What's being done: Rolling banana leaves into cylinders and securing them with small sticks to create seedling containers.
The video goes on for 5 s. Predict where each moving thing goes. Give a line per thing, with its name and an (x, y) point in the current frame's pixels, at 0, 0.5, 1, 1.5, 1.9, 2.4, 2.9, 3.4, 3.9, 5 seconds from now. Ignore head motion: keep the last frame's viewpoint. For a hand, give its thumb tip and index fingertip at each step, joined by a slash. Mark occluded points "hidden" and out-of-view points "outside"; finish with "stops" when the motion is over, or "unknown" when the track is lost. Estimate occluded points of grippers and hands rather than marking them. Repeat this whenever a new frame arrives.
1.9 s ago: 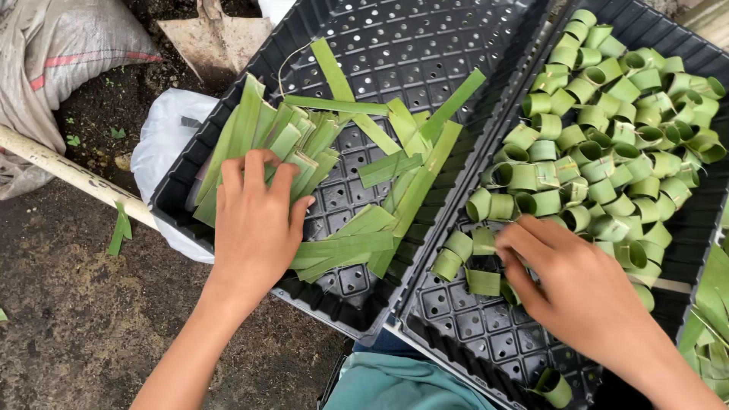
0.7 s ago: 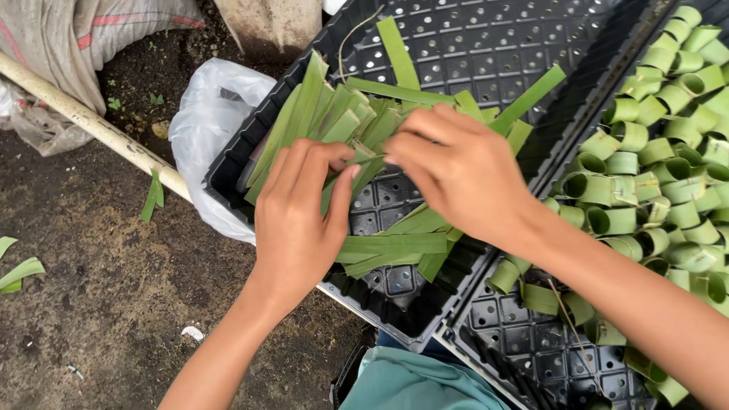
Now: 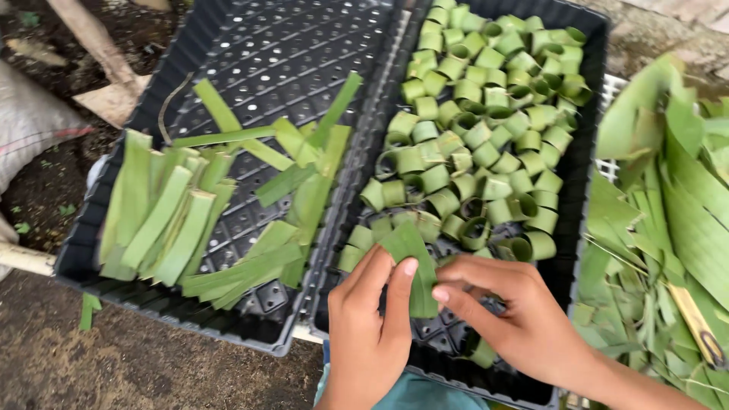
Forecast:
banana leaf strip: (410, 268) (503, 270) (506, 276) (491, 245) (486, 229) (485, 227) (513, 214) (499, 220) (480, 220) (428, 232)
thin wooden stick: (456, 310) (456, 310) (456, 310) (456, 310) (456, 310) (456, 310) (456, 310) (456, 310) (456, 310) (444, 263)
left hand: (412, 268)/(416, 270) (492, 281)/(493, 282) (501, 288)/(504, 277) (477, 253)/(483, 240) (476, 236)/(498, 223) (480, 242)/(499, 220) (481, 235)/(486, 212) (490, 242)/(498, 226) (473, 242)/(479, 230) (424, 253)/(423, 239)
right hand: (437, 296)/(437, 296) (519, 252)/(510, 233) (521, 259)/(507, 239) (505, 249)/(496, 222) (499, 263)/(488, 239) (505, 245)/(506, 234) (530, 228)/(529, 225) (507, 238)/(502, 231) (492, 240)/(489, 232) (466, 271)/(455, 282)

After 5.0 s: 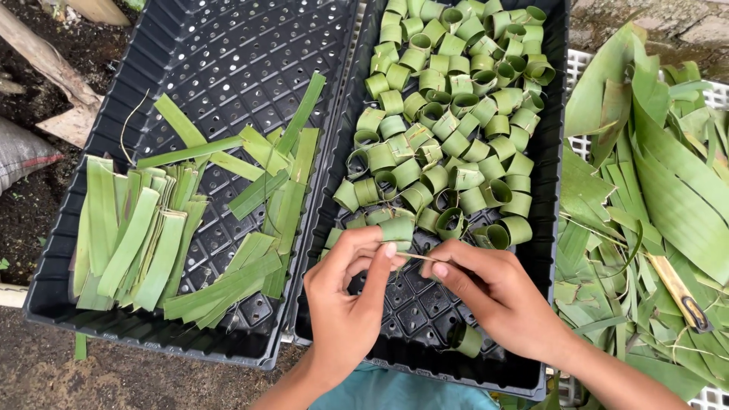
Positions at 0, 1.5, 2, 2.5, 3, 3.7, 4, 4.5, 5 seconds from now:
banana leaf strip: (396, 231) (438, 247) (438, 241) (444, 241) (453, 247) (459, 243) (454, 231) stops
thin wooden stick: (421, 259) hidden hidden (488, 245) (492, 249) (497, 243) stops
left hand: (393, 253)/(391, 239) (440, 272)/(437, 262) (429, 256)/(433, 242) (426, 242)/(437, 237) (438, 243)/(448, 244) (445, 240)/(449, 252) (440, 231)/(450, 234) (438, 236)/(447, 234) (442, 237)/(448, 241)
right hand: (439, 267)/(429, 279) (452, 268)/(447, 255) (462, 255)/(457, 253) (473, 257)/(468, 256) (480, 261)/(478, 263) (484, 259)/(479, 260) (476, 246)/(472, 247) (477, 252)/(473, 255) (475, 252)/(472, 253)

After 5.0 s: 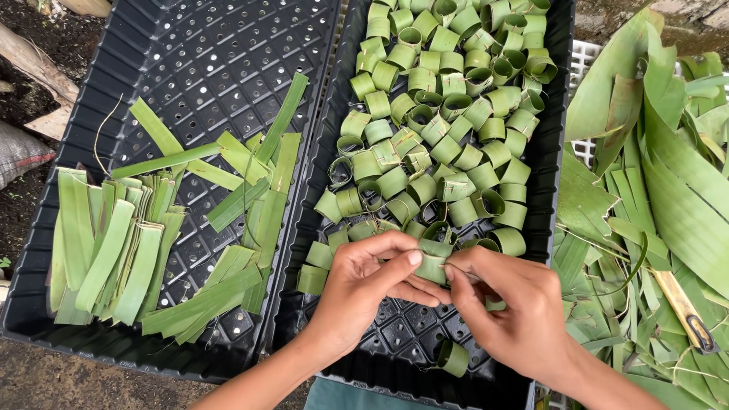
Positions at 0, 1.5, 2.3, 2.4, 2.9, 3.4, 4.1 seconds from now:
banana leaf strip: (433, 261) (415, 197) (413, 200) (407, 204) (418, 206) (425, 213) (432, 231)
thin wooden stick: (467, 274) (482, 211) (418, 228) (427, 216) (439, 216) hidden hidden
left hand: (419, 262)/(427, 265) (402, 202)/(410, 198) (401, 206)/(406, 199) (397, 208)/(402, 198) (411, 221)/(410, 210) (410, 220)/(420, 215) (415, 240)/(429, 240)
right hand: (454, 277)/(451, 279) (489, 203)/(521, 182) (428, 240)/(425, 239) (441, 233)/(445, 230) (446, 225)/(455, 227) (445, 228)/(450, 227) (449, 245)/(451, 243)

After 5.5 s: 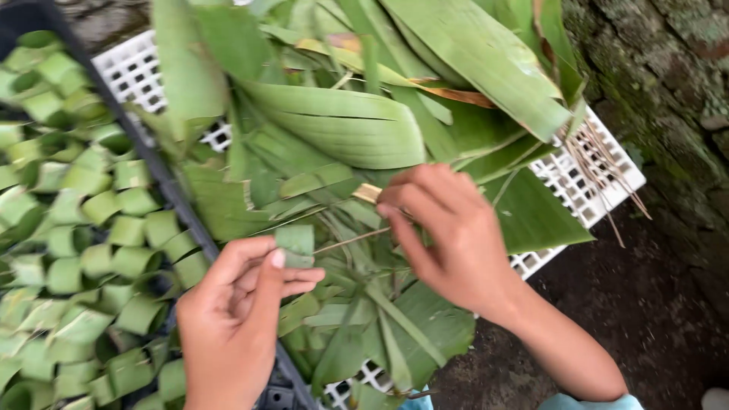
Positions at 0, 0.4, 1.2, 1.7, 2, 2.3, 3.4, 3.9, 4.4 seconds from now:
banana leaf strip: (295, 245) (468, 167) (478, 184) (350, 257) (144, 375) outside outside outside outside
thin wooden stick: (353, 239) (294, 294) stops
thin wooden stick: hidden hidden (579, 209) (436, 294) (205, 373) outside (188, 360) (180, 363) (175, 357)
left hand: (283, 265)/(285, 255) (456, 176)/(462, 175) (468, 191)/(472, 189) (336, 275)/(338, 265) (131, 401)/(138, 382) outside outside outside outside
right hand: (391, 208)/(389, 210) (590, 158)/(603, 148) (619, 261)/(610, 250) (468, 307)/(457, 307) (251, 372)/(222, 368) outside (91, 407)/outside outside outside

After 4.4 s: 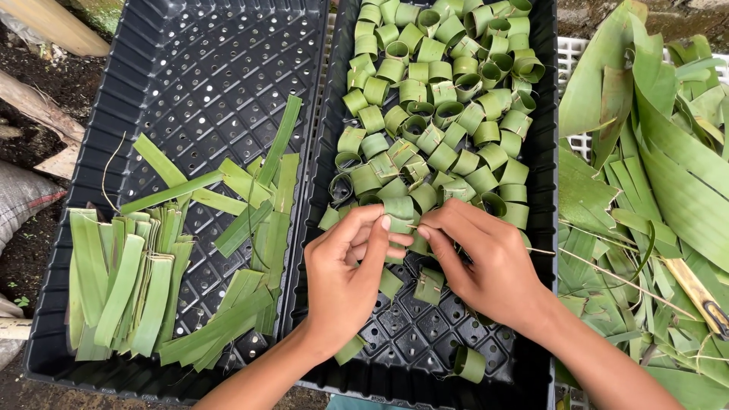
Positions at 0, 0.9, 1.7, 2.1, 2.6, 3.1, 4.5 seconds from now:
banana leaf strip: (399, 214) (410, 231) (410, 220) (408, 229) (418, 230) (395, 241) hidden
thin wooden stick: (538, 251) hidden (544, 261) (443, 233) hidden hidden hidden
left hand: (390, 231)/(395, 221) (394, 236)/(405, 237) (417, 252)/(414, 251) (397, 235)/(411, 234) (411, 241)/(412, 240) (400, 254)/(401, 238) (135, 319)/(98, 266)
right hand: (430, 234)/(425, 231) (429, 242)/(427, 247) (436, 243)/(433, 240) (436, 240)/(440, 253) (446, 238)/(443, 248) (475, 277)/(481, 266) (253, 283)/(242, 274)

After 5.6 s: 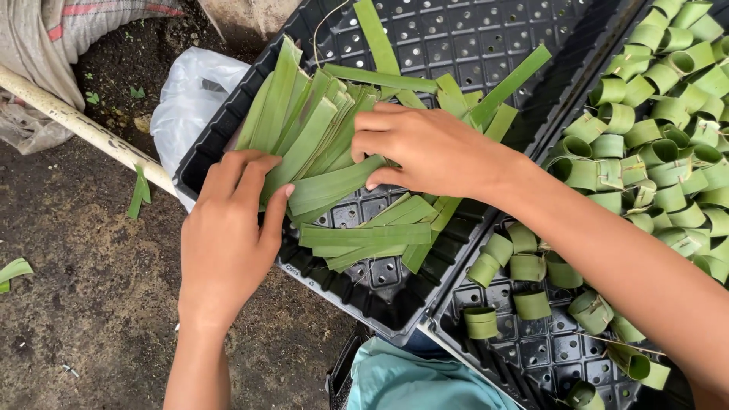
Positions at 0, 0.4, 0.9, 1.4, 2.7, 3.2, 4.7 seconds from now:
banana leaf strip: (336, 186) (364, 187) (378, 189) (445, 187) outside outside outside
left hand: (281, 189)/(272, 166) (320, 209)/(324, 170) (349, 206)/(345, 181) (406, 177)/(418, 168) (706, 308)/(707, 310) (666, 272)/(689, 278) (705, 267)/outside
right hand: (376, 183)/(371, 160) (394, 201)/(396, 172) (411, 196)/(421, 173) (444, 204)/(431, 181) outside (701, 296)/outside (699, 267)/(703, 268)

